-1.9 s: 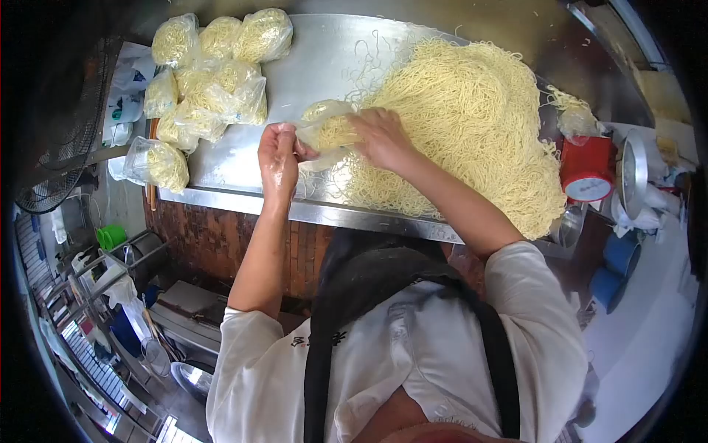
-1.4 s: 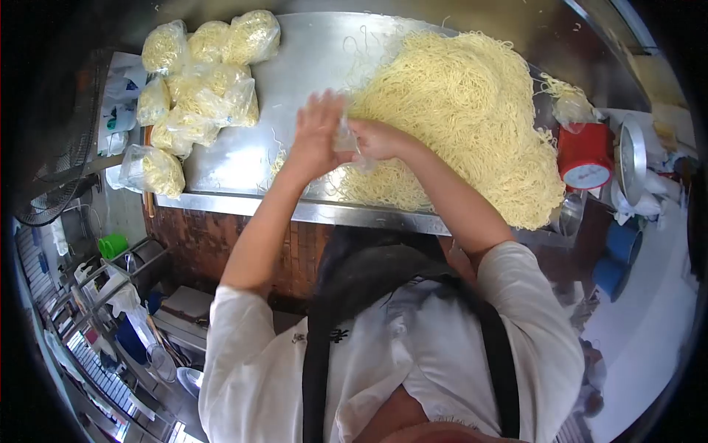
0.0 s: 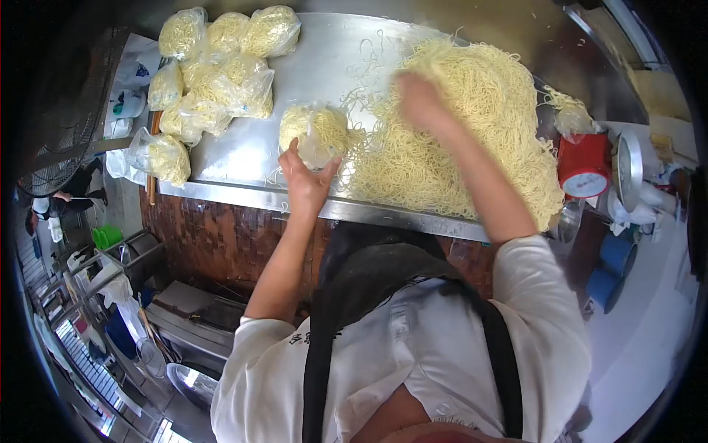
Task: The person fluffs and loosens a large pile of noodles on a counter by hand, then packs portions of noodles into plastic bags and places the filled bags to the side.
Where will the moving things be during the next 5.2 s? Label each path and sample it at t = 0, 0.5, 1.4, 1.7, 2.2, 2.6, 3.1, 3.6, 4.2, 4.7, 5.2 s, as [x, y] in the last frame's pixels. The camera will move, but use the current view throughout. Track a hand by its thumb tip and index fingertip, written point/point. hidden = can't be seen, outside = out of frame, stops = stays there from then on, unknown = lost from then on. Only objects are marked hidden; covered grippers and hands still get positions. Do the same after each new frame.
clear plastic bag of noodles: [312, 133] [316, 139] [467, 143] [678, 268] [657, 236] [654, 237] [657, 240] [399, 185] [202, 156] stops
left hand: [327, 156]/[302, 138] [285, 147]/[289, 154] [413, 89]/[404, 92] unknown
right hand: [408, 100]/[399, 75] [318, 137]/[305, 129] [531, 121]/[524, 103] [679, 270]/[688, 269] [601, 266]/[602, 257] [593, 269]/[594, 260] [580, 262]/[580, 253] [548, 229]/[545, 219] [509, 222]/[509, 209] [651, 240]/[656, 239] [659, 220]/[660, 219]

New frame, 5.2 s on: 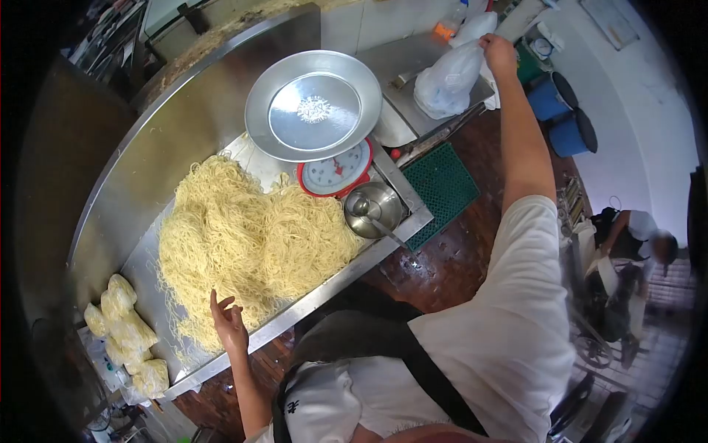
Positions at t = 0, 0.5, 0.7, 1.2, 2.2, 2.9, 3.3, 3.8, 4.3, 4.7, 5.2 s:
clear plastic bag of noodles: [451, 78] [361, 132] [250, 282] [153, 355] [87, 256] [112, 281] [118, 299] [145, 317] [144, 318] [158, 345] [147, 328]
large pile of yellow noodles: [249, 244] [249, 244] [249, 244] [249, 244] [149, 301] [158, 310] [181, 301] [178, 295] [178, 295] [178, 295] [171, 303]
left hand: [234, 307]/[213, 291] [208, 257]/[235, 241] [168, 237]/[203, 233] [133, 362]/[131, 359] [77, 284]/[77, 279] [114, 316]/[106, 307] [115, 325]/[104, 314] [126, 339]/[122, 334] [126, 343]/[122, 338] [134, 358]/[133, 352] [125, 348]/[120, 341]
right hand: [480, 41]/[481, 38] [319, 243]/[313, 228] [263, 325]/[255, 319] [172, 289]/[154, 283] [81, 324]/[71, 305] [120, 324]/[115, 320] [136, 293]/[128, 280] [175, 316]/[169, 312] [161, 90]/[173, 74] [170, 295]/[151, 284] [150, 306]/[144, 291]

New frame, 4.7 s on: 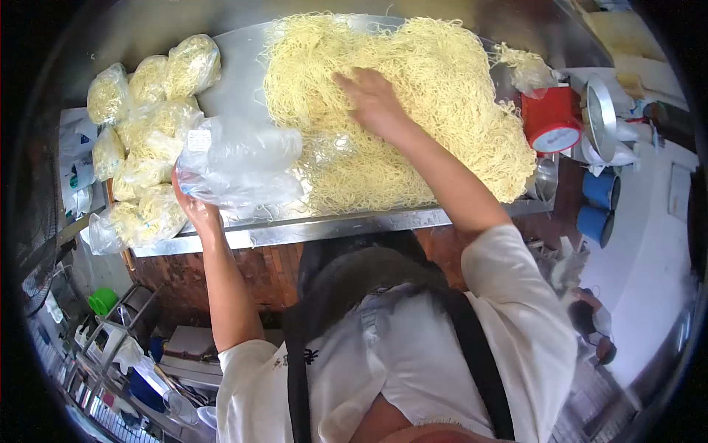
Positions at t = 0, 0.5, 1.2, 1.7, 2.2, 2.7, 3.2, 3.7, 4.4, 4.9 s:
clear plastic bag of noodles: [238, 164] [230, 132] [220, 112] [189, 124] [290, 76] [263, 95] [267, 90] [264, 145] [216, 167] [246, 133]
large pile of yellow noodles: [404, 116] [402, 122] [397, 116] [397, 109] [405, 117] [405, 117] [405, 117] [405, 117] [408, 124] [424, 116]
left hand: [191, 170]/[185, 159] [173, 146]/[169, 128] [247, 134]/[241, 128] [212, 144]/[212, 140] [273, 117]/[236, 89] [253, 148]/[242, 139] [264, 125]/[260, 125] [286, 161]/[286, 118] [216, 179]/[217, 146] [261, 163]/[253, 155]
right hand: [356, 106]/[341, 72] [316, 97]/[311, 71] [306, 58]/[315, 28] [288, 107]/[270, 92] [273, 127]/[255, 96] [298, 137]/[282, 114] [278, 121]/[267, 100] [334, 147]/[311, 124] [467, 41]/[460, 28] [287, 152]/[274, 139]

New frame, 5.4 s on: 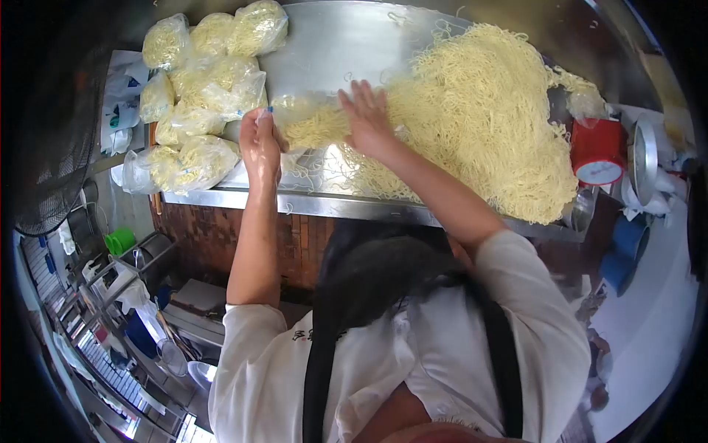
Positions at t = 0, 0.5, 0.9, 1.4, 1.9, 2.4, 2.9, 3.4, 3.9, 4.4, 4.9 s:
clear plastic bag of noodles: [304, 122] [284, 121] [279, 129] [311, 143] [351, 140] [615, 152] [656, 178] [650, 176] [658, 193] [338, 54] [213, 48]
left hand: [269, 114]/[273, 112] [292, 140]/[286, 128] [253, 161]/[231, 150] [261, 146]/[270, 138] [317, 131]/[319, 129] unknown
right hand: [346, 123]/[339, 94] [380, 123]/[380, 115] [339, 141]/[335, 92] [306, 132]/[302, 105] [432, 111]/[432, 99] [667, 175]/[668, 164] [596, 260]/[600, 250] [591, 264]/[594, 255] [577, 262]/[578, 252] [536, 215]/[536, 201] [515, 221]/[514, 207]

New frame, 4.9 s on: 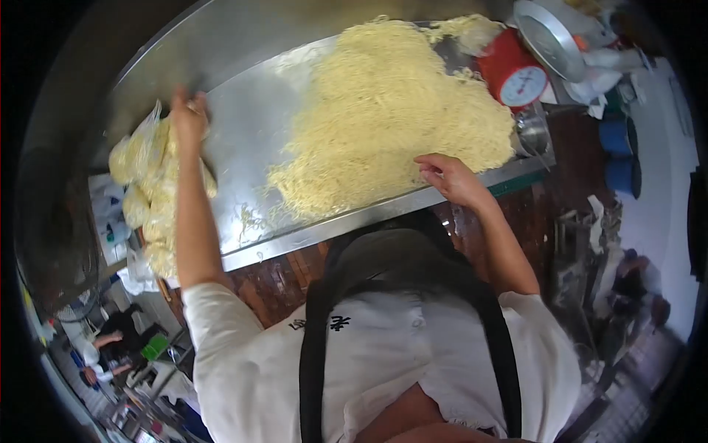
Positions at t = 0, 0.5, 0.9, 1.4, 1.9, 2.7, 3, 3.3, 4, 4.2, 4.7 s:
large pile of yellow noodles: [382, 122] [390, 118] [380, 120] [366, 112] [375, 110] [374, 101] [374, 101] [369, 108] [370, 115] [364, 122] [361, 127]
left hand: [203, 94]/[181, 85] [363, 79]/[345, 66] [247, 96]/[244, 80] [371, 119]/[356, 104] [322, 110]/[297, 87] [331, 135]/[320, 109] [393, 143]/[385, 112] [368, 116]/[363, 86] [346, 145]/[332, 120] [376, 139]/[361, 115] [348, 154]/[346, 138]
right hand: [425, 174]/[420, 162] [385, 58]/[381, 33] [392, 33]/[391, 19] [394, 99]/[387, 75] [453, 115]/[455, 81] [424, 54]/[424, 51] [465, 122]/[458, 95] [416, 90]/[418, 60] [469, 127]/[465, 104] [388, 118]/[382, 101] [412, 112]/[407, 104]

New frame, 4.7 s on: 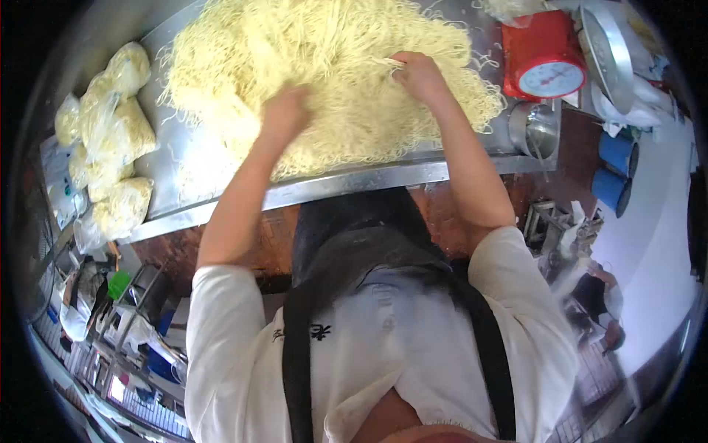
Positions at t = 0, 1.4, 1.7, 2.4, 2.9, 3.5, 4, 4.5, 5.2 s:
clump of thick noodle scraps: outside outside outside outside outside outside [463, 18] [459, 81] [448, 156]

